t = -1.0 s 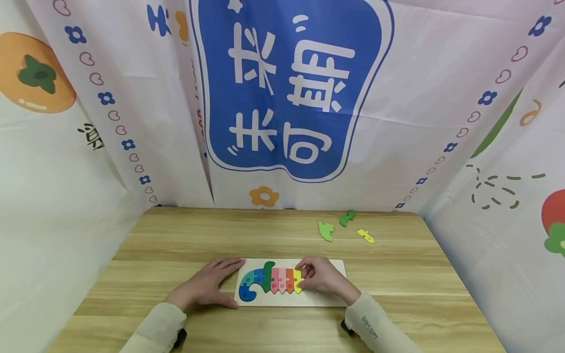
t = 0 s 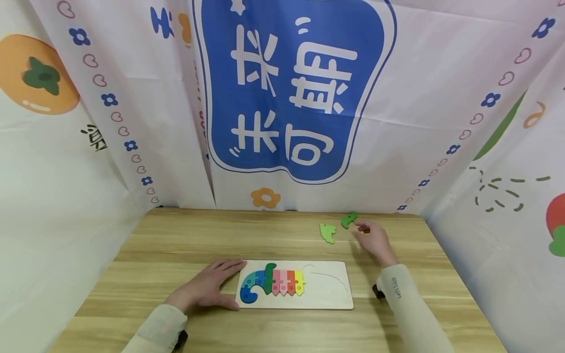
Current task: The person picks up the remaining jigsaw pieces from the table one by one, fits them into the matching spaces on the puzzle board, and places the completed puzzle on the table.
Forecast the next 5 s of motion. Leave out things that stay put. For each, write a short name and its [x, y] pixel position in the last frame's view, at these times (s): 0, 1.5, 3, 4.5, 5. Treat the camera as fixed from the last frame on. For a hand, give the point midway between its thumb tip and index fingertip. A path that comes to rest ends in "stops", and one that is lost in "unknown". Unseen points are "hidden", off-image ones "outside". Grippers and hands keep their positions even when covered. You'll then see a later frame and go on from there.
green crocodile leg puzzle piece: [349, 220] [339, 240] [353, 233] [336, 231] [336, 231]
right hand: [346, 227] [332, 243] [343, 233] [330, 230] [328, 232]

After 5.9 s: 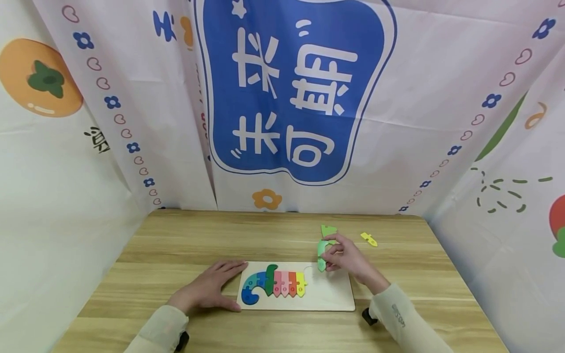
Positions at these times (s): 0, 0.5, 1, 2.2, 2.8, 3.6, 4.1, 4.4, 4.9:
green crocodile leg puzzle piece: [322, 255] [311, 271] [309, 278] stops
right hand: [314, 247] [304, 264] [302, 269] [301, 274] [302, 275] [302, 275] [309, 258] [319, 238] [320, 235]

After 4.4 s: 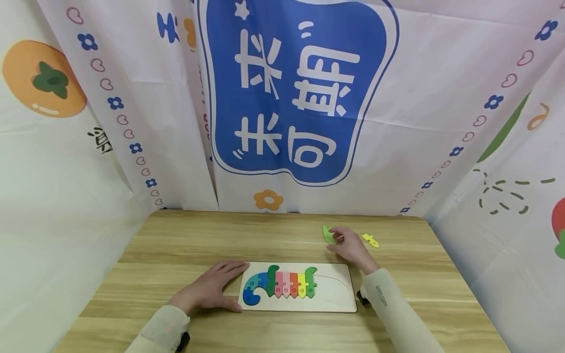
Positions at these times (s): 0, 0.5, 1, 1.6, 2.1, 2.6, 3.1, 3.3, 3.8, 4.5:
yellow puzzle piece: [371, 240] [371, 240] [371, 240] [368, 240] [366, 237] [361, 233] [357, 233] [354, 235] [348, 236] [339, 238]
right hand: [320, 238] [321, 235] [350, 234] [362, 239] [358, 239] [352, 229] [349, 226] [346, 228] [341, 230] [333, 232]

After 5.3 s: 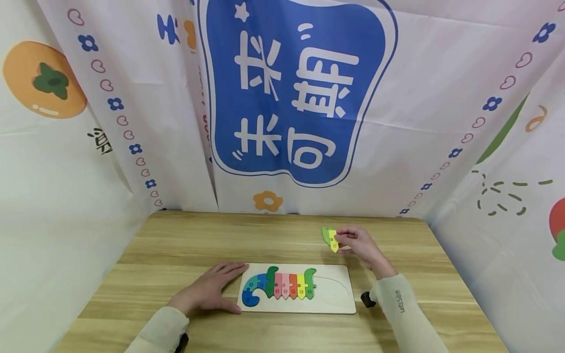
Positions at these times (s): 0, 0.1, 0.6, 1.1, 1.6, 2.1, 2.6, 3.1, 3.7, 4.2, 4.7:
yellow puzzle piece: [334, 240] [333, 240] [328, 249] [324, 265] [321, 279] [319, 286] stops
right hand: [328, 235] [327, 236] [322, 244] [317, 257] [313, 272] [312, 278] stops

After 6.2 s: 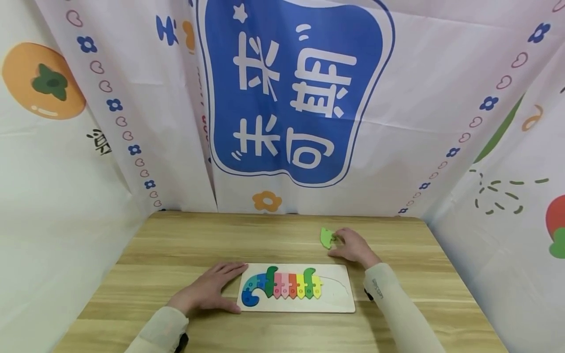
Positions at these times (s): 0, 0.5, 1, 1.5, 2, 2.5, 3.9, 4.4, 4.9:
light green crocodile head puzzle piece: [327, 237] [328, 244] [328, 243] [330, 243] [330, 240] [330, 235] [331, 229] [328, 235] [326, 258]
right hand: [322, 242] [318, 247] [318, 242] [326, 232] [330, 230] [330, 234] [331, 230] [328, 236] [326, 257]

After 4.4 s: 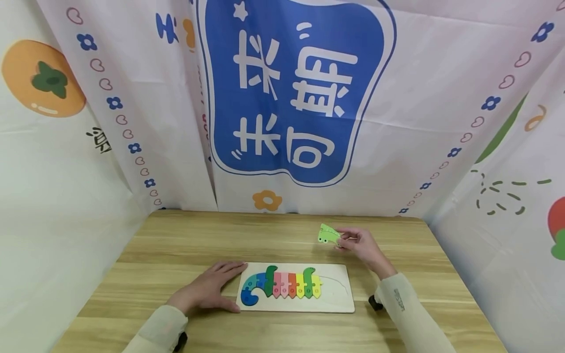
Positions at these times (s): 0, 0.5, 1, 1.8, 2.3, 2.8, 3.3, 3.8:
light green crocodile head puzzle piece: [328, 234] [326, 258] [329, 278] [332, 284] [331, 285] [331, 285] [331, 285] hidden
right hand: [328, 236] [326, 257] [329, 275] [330, 281] stops

